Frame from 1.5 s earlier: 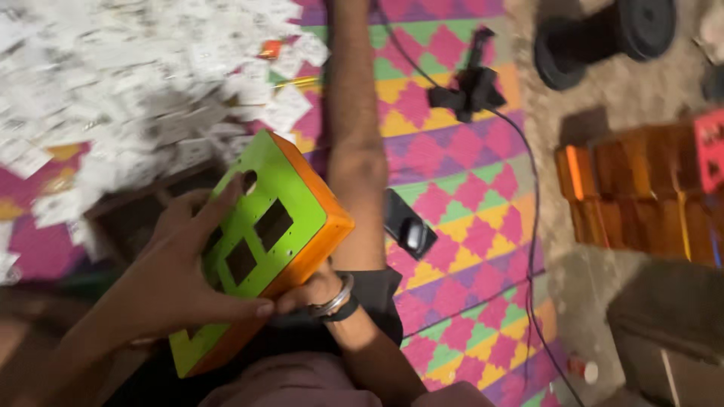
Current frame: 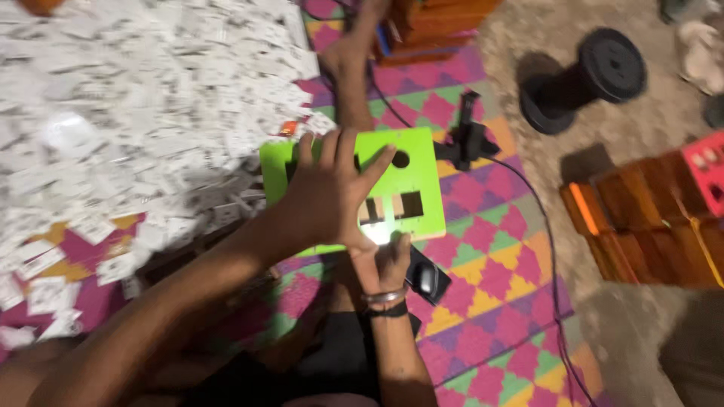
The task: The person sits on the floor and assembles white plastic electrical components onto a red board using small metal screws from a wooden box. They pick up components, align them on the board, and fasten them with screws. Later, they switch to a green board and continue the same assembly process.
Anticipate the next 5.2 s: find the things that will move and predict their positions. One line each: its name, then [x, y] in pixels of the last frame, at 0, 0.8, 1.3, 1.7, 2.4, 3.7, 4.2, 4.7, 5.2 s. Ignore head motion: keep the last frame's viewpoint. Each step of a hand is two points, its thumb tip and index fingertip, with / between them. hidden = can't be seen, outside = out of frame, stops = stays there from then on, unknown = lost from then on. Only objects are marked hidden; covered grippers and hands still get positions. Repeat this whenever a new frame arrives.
lime green switchboard faceplate: [353, 190] [204, 235] [214, 311] [196, 299] [234, 285] [208, 236] [202, 229] [177, 247] [176, 253]
wooden switchboard box: [368, 208] [451, 204] [390, 207] stops
left hand: [362, 250]/[385, 149] [254, 283]/[218, 199] [109, 319]/[77, 277] [102, 300]/[155, 270] [167, 273]/[210, 256] [40, 280]/[58, 272] [21, 321]/[17, 318] [18, 295]/[34, 287] [65, 294]/[27, 266]
right hand: [409, 236]/[386, 200] [463, 232]/[459, 226] [265, 266]/[262, 259] [232, 240]/[239, 229] [152, 67]/[166, 66] [247, 216]/[244, 218] [258, 215]/[253, 218] [233, 223]/[228, 225] [229, 228]/[222, 228]

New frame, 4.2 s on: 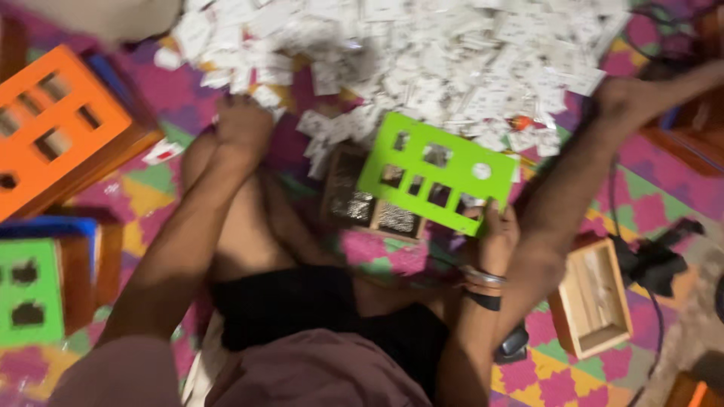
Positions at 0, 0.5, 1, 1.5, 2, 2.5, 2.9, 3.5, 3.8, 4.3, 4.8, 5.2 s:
lime green switchboard faceplate: [437, 173] [430, 180] [424, 183] [424, 185] [420, 186] [421, 186] [424, 190] [394, 137] [411, 158] [423, 156] [426, 160] [433, 166]
white indicator module with red lens: hidden hidden [369, 149] [377, 153] [373, 162] [368, 158] [378, 165] [338, 127] [365, 147] [384, 142] [387, 152] [397, 161]
left hand: [260, 123]/[257, 118] [341, 133]/[348, 133] [376, 163]/[376, 123] [383, 162]/[369, 151] [383, 171]/[361, 174] [379, 172]/[347, 172] [379, 163]/[366, 148] [307, 105]/[347, 92] [351, 107]/[387, 106] [361, 120]/[393, 120] [364, 131]/[397, 124] [373, 139]/[407, 132]
right hand: [495, 204]/[485, 202] [490, 201]/[481, 197] [480, 201]/[471, 194] [482, 203]/[473, 198] [480, 206]/[471, 198] [478, 210]/[471, 199] [489, 206]/[479, 197] [451, 208]/[454, 206] [424, 233]/[426, 214] [444, 228]/[439, 215] [426, 195]/[422, 194] [408, 182]/[407, 178]

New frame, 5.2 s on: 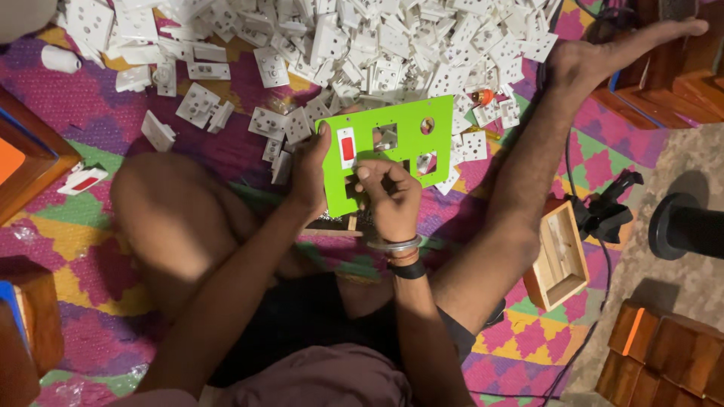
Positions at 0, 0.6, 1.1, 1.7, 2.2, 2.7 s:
lime green switchboard faceplate: [387, 150] [358, 121] [365, 129] [379, 138] [392, 152] [388, 153]
white indicator module with red lens: [347, 147] [313, 127] [320, 133] [339, 138] [352, 154] [350, 156]
small metal screw: hidden hidden hidden [378, 202] [356, 172] [352, 170]
left hand: [319, 124]/[355, 112] [277, 111]/[315, 89] [285, 113]/[322, 93] [307, 117]/[345, 99] [328, 131]/[361, 115] [349, 145]/[361, 120]
right hand: [362, 170]/[360, 164] [376, 216]/[376, 205] [376, 211]/[376, 204] [381, 204]/[386, 206] [361, 174]/[357, 168] [352, 166]/[368, 184]

